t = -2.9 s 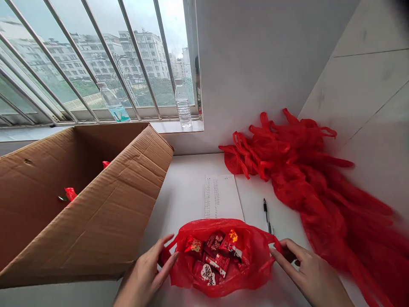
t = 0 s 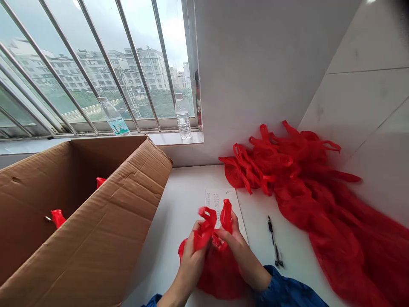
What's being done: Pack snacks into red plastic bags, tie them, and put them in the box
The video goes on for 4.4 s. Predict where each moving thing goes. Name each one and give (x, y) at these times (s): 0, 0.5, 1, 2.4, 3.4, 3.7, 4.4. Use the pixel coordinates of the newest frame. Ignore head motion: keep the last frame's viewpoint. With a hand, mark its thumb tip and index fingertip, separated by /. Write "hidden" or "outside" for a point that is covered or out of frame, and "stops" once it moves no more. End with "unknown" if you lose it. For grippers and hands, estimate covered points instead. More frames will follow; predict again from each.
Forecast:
red plastic bag of snacks: (216, 260) (217, 259) (216, 264) (219, 270) (218, 262) (217, 264) (217, 266)
left hand: (214, 232)/(213, 234) (227, 252)/(225, 243) (220, 239)/(221, 252) (208, 231)/(208, 229) (212, 250)/(217, 227) stops

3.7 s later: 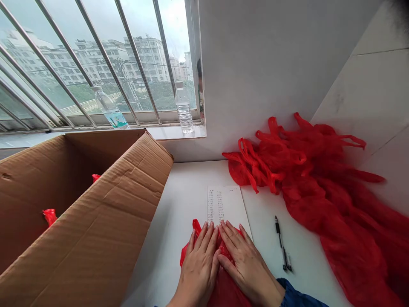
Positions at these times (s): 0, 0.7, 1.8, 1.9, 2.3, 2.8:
red plastic bag of snacks: (220, 269) (220, 270) (222, 264) (224, 265) (225, 270) (226, 276)
left hand: (218, 252)/(220, 228) (218, 253)/(220, 230) (223, 281)/(223, 240) (224, 290)/(226, 244) (205, 271)/(226, 252) (205, 277)/(226, 259)

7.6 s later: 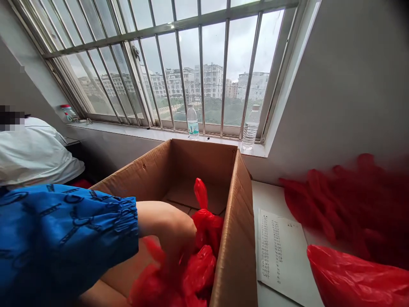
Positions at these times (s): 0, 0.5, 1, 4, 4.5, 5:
knotted red plastic bag: hidden hidden hidden (320, 198) (307, 192) (312, 233)
large cardboard box: (185, 222) (185, 222) (185, 222) hidden (200, 193) (200, 193)
left hand: (171, 265)/(181, 276) (190, 232)/(202, 235) (397, 289)/outside unknown

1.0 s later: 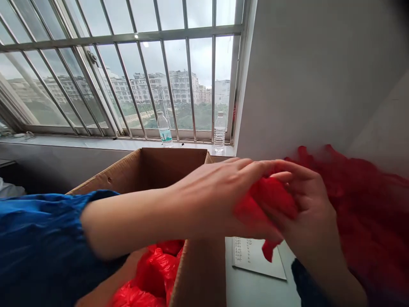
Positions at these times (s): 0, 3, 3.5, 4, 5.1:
knotted red plastic bag: hidden (275, 188) (267, 184) (266, 217) (257, 280)
large cardboard box: (163, 226) hidden (167, 200) stops
right hand: (261, 196)/(282, 163) (269, 207)/(267, 198) (267, 190)/(269, 186) (288, 207)/(280, 216) (277, 278)/(267, 256)

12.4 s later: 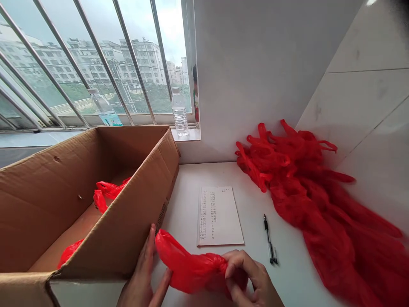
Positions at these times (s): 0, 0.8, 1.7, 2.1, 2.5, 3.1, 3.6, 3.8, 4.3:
knotted red plastic bag: (195, 269) (218, 280) (220, 285) (221, 281) (221, 282) (220, 279) (219, 288) (217, 287) (212, 289)
left hand: (165, 263)/(153, 232) outside/(223, 281) (216, 281)/(222, 273) (208, 269)/(214, 275) (206, 279)/(212, 283) (222, 301)/(228, 290) outside/(216, 281) unknown
right hand: (227, 285)/(226, 283) (231, 294)/(226, 289) (232, 283)/(233, 284) (239, 279)/(237, 285) (238, 285)/(239, 289) (229, 299)/(233, 297) (244, 284)/(238, 280) (249, 292)/(243, 285) (258, 285)/(251, 292)

